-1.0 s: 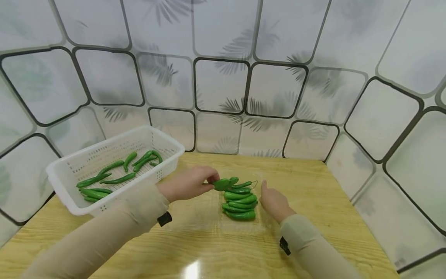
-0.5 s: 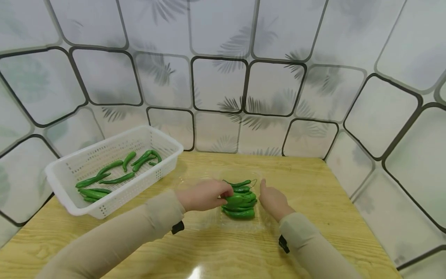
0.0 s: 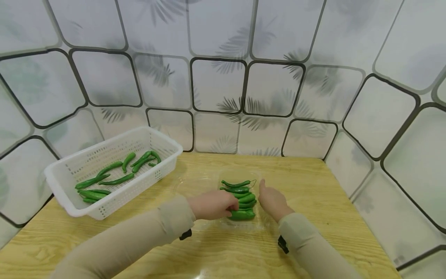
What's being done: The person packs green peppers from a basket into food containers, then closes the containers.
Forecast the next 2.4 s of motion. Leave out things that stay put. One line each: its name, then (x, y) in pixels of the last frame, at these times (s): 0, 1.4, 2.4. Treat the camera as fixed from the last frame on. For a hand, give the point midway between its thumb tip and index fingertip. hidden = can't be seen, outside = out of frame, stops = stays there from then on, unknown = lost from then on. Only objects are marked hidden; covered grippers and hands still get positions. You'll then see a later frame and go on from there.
bunch of green peppers: (242, 208) (247, 218) (238, 217)
left hand: (233, 214) (238, 221) (214, 197)

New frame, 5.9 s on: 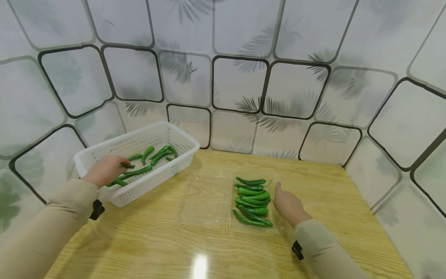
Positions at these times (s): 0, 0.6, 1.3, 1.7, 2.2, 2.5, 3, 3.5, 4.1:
pair of long dark green peppers: (121, 177) (122, 164) (122, 164) (124, 160) (138, 160) (152, 165) (173, 174) (205, 181) (246, 196)
left hand: (130, 168) (126, 150) (117, 144) (115, 140) (128, 141) (144, 147) (167, 157) (198, 165) (237, 180)

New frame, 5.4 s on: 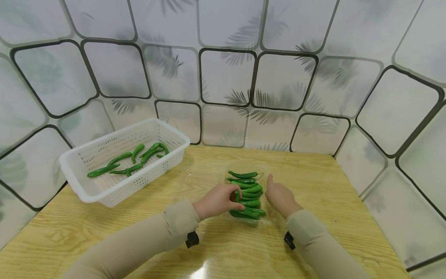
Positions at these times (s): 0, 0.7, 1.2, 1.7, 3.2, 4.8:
left hand: (243, 205) (237, 216) (236, 217) (236, 216) (205, 175) (142, 166)

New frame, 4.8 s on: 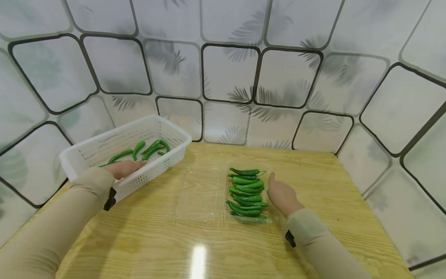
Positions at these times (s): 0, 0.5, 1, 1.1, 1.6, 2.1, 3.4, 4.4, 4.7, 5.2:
light green pepper: hidden hidden (136, 165) (135, 162) (133, 148) (170, 145) (257, 202) (258, 214) (256, 214) (255, 216)

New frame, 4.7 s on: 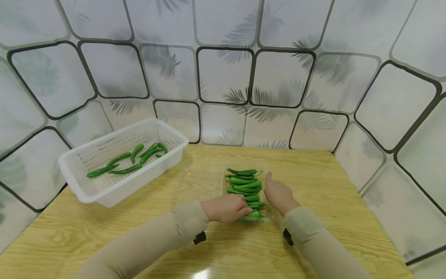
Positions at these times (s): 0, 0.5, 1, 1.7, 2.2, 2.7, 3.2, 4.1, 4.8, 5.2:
curved light green pepper: hidden hidden hidden hidden hidden hidden (154, 148) (144, 151) (171, 150) (203, 164)
left hand: (245, 215) (231, 189) (183, 152) (167, 149) (168, 149) (163, 150) (158, 149) (144, 146) (166, 147) (196, 161)

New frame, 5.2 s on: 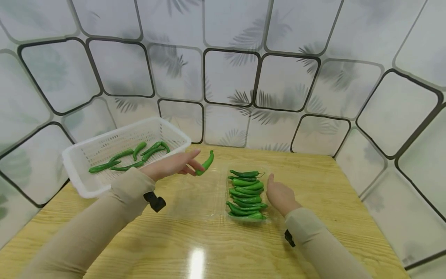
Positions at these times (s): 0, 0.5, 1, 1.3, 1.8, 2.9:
curved light green pepper: (207, 164) (236, 183) (252, 202) (254, 207) (253, 208) (249, 206)
left hand: (202, 160) (232, 184) (244, 209) (241, 213) (239, 210) (149, 131)

